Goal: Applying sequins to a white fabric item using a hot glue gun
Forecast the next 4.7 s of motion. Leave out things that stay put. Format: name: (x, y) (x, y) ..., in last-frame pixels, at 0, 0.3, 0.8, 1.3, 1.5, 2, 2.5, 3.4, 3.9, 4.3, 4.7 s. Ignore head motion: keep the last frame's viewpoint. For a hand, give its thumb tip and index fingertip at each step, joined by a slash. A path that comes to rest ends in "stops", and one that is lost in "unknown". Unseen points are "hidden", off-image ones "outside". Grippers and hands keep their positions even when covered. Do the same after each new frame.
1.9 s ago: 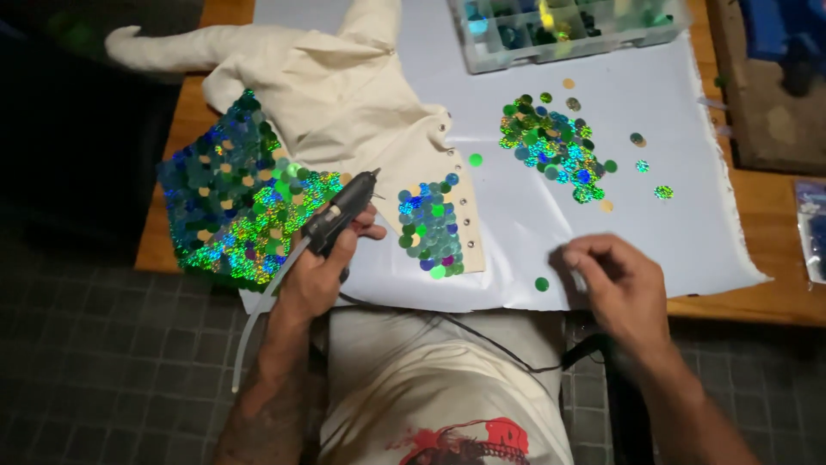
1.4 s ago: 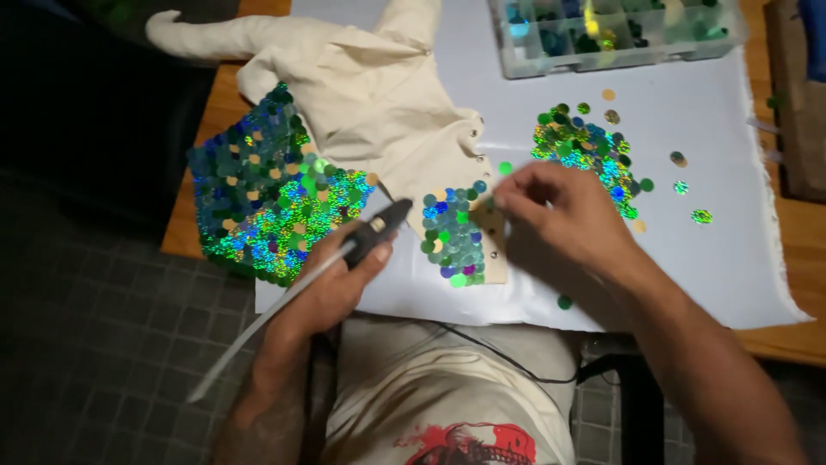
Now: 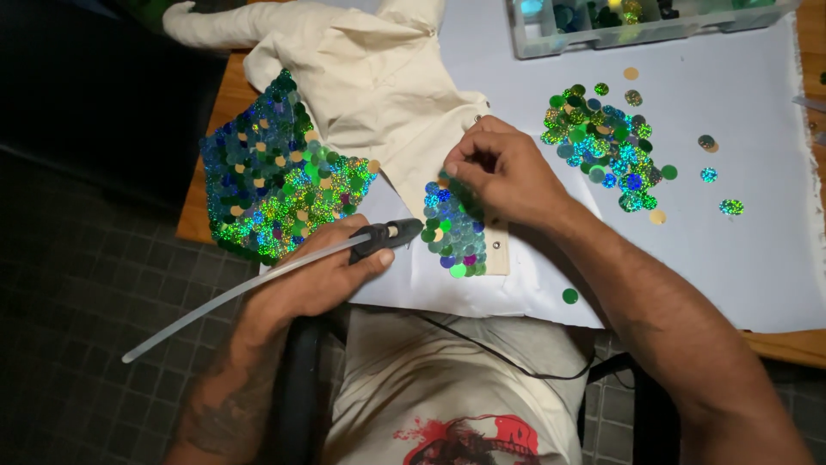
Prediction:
black hot glue gun: (385, 236) (383, 241) (341, 202) (344, 201) (344, 200) (342, 202) (344, 203) (373, 233) (380, 232) stops
gray-green sequin: (444, 176) (442, 179) (420, 221) (417, 224) (417, 225) (417, 227) (421, 226) (421, 226) (421, 226) (421, 226) hidden
bright green sequin: (509, 156) (509, 156) (509, 156) (509, 156) (509, 156) (509, 156) (509, 156) (490, 158) (476, 171) (473, 176) (466, 186)
left hand: (387, 255)/(364, 267) (382, 259)/(356, 274) (347, 221)/(366, 218) (351, 219)/(372, 216) (351, 219)/(372, 216) (350, 219)/(371, 218) (352, 215)/(373, 216) (377, 251)/(371, 255) (384, 247)/(366, 259) stops
right hand: (450, 172)/(451, 167) (447, 175)/(447, 170) (418, 221)/(422, 220) (417, 223)/(422, 219) (415, 226)/(420, 215) (417, 230)/(423, 222) (515, 127)/(516, 121) (498, 150)/(501, 152) (483, 162)/(488, 159) (474, 169)/(481, 166) (468, 176)/(475, 172)

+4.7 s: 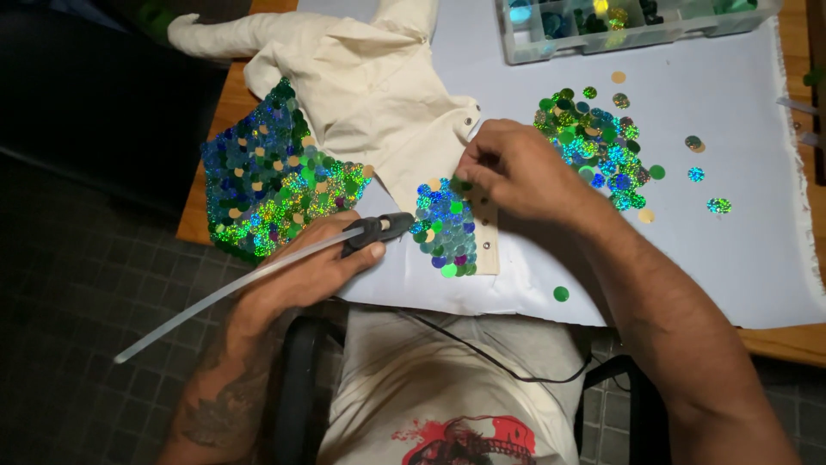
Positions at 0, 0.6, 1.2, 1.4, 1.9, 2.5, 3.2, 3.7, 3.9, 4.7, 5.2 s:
black hot glue gun: (377, 230) (338, 210) (334, 212) (333, 213) (331, 211) (335, 217) (356, 219) (366, 224) (372, 229) (380, 222) (375, 222)
bright green sequin: (458, 185) (415, 220) stops
dark green sequin: (560, 294) (560, 294) (560, 294) (560, 294) (560, 294) (560, 294) (554, 308) (498, 186) (438, 149) (445, 155) (437, 169)
left hand: (380, 247)/(362, 262) (349, 228)/(367, 221) (338, 232)/(361, 227) (339, 232)/(359, 226) (335, 231)/(360, 222) (345, 234)/(361, 226) (359, 238)/(363, 215) (371, 238)/(360, 244) (375, 240)/(364, 254) (388, 236)/(363, 256) (385, 237)/(357, 259)
right hand: (460, 175)/(467, 171) (409, 217)/(416, 211) (400, 217)/(406, 211) (402, 220)/(412, 210) (399, 220)/(410, 213) (424, 175)/(432, 170) (555, 320)/(556, 303) (503, 187)/(505, 194) (441, 149)/(439, 142) (449, 159)/(443, 149) (443, 162)/(433, 155)

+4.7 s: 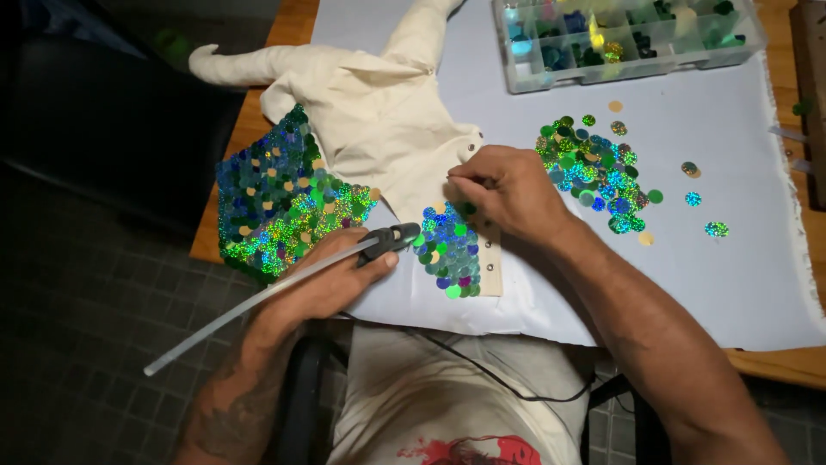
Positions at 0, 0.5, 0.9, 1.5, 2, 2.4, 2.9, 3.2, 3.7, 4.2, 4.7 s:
black hot glue gun: (387, 242) (383, 242) (371, 237) (354, 229) (353, 233) (347, 218) (372, 216) (364, 218) (348, 221) (349, 225) (351, 227)
dark green sequin: (450, 178) (443, 191) (429, 207) (416, 231) (415, 232) (413, 232) (420, 229) stops
left hand: (395, 255)/(371, 275) (393, 256)/(365, 278) (377, 252)/(369, 267) (363, 244)/(384, 240) (358, 250)/(379, 246) (344, 235)/(371, 219) (369, 227)/(380, 214) (368, 233)/(381, 219) (350, 242)/(374, 224) (351, 248)/(383, 234) (352, 250)/(384, 241)
right hand: (454, 182)/(448, 172) (448, 184)/(439, 178) (436, 204)/(426, 192) (414, 235)/(416, 233) (412, 224)/(413, 215) (420, 241)/(419, 223) (440, 250)/(423, 225) (473, 167)/(486, 161) (604, 77)/(605, 100) (750, 29)/(728, 55) (651, 80)/(641, 99)

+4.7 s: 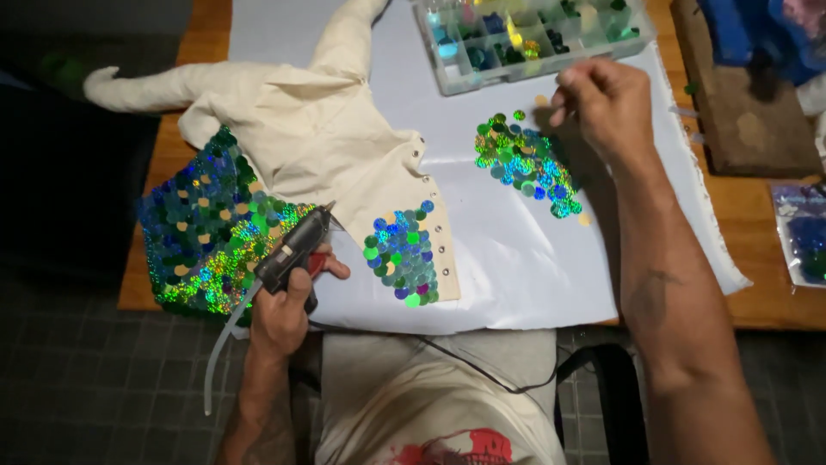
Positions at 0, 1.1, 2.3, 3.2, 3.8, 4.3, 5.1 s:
black hot glue gun: (294, 248) (296, 249) (304, 251) (304, 251) (316, 273) (319, 265) (322, 265)
teal-green sequin: hidden hidden hidden (513, 134) (424, 182) (369, 219) (372, 222)
left hand: (299, 272)/(333, 256) (302, 275)/(327, 249) (310, 277)/(330, 249) (310, 278)/(322, 245) (327, 288)/(323, 284) (325, 279)/(313, 279) (325, 277)/(311, 293)
right hand: (562, 71)/(557, 89) (545, 94)/(564, 95) (524, 121)/(523, 106) (517, 135)/(517, 126) (431, 189)/(429, 175) (375, 217)/(375, 212) (379, 217)/(376, 212)

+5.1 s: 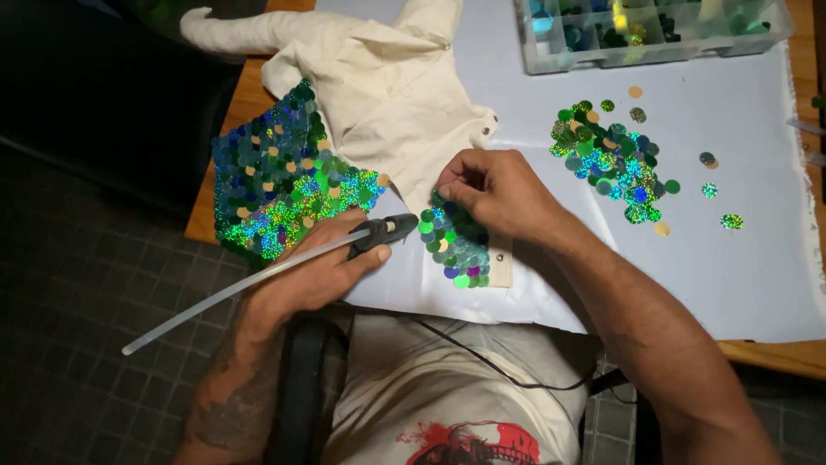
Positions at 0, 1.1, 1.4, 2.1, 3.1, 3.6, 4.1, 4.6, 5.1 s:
black hot glue gun: (382, 232) (353, 209) (352, 211) (360, 216) (366, 221) (370, 219) (384, 224) (397, 225) (401, 221)
teal-green sequin: (438, 198) (417, 221) stops
green sequin: hidden hidden hidden hidden (601, 125) (598, 125) (546, 159) (524, 164) (519, 170)
left hand: (384, 244)/(367, 258) (361, 225)/(376, 218) (356, 228)/(371, 220) (365, 233)/(375, 219) (372, 238)/(378, 231) (373, 236)/(371, 213) (389, 241)/(377, 244) (398, 240)/(381, 247) (406, 239)/(384, 250)
right hand: (445, 194)/(443, 189) (417, 216)/(420, 213) (415, 220)/(422, 213) (633, 122)/(621, 120) (599, 127)/(601, 130) (602, 130)/(600, 122) (553, 150)/(557, 160) (533, 166)/(531, 165) (529, 171)/(527, 167)

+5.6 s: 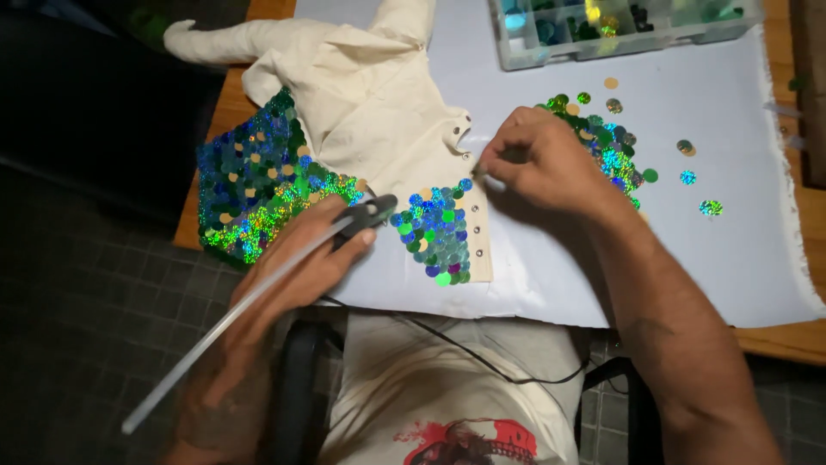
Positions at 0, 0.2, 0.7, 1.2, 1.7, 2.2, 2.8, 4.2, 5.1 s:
black hot glue gun: (364, 217) (335, 205) (329, 211) (330, 209) (322, 207) (324, 207) (346, 214) (357, 229) (365, 225)
green sequin: (479, 169) (437, 192) (407, 206) (405, 204) (396, 205) (397, 206) (406, 209) hidden hidden
olive green sequin: hidden hidden hidden hidden hidden hidden (564, 118) (460, 167) (453, 174)
left hand: (367, 230)/(353, 240) (345, 219)/(357, 217) (336, 224)/(354, 213) (333, 222)/(354, 214) (323, 224)/(348, 213) (326, 226)/(349, 214) (351, 230)/(359, 201) (359, 244)/(350, 251) (368, 242)/(351, 256)
right hand: (485, 162)/(485, 162) (439, 186)/(441, 184) (402, 205)/(402, 197) (400, 194)/(401, 179) (401, 200)/(398, 189) (400, 207)/(397, 197) (574, 122)/(569, 113) (471, 166)/(465, 156) (456, 177)/(451, 169)

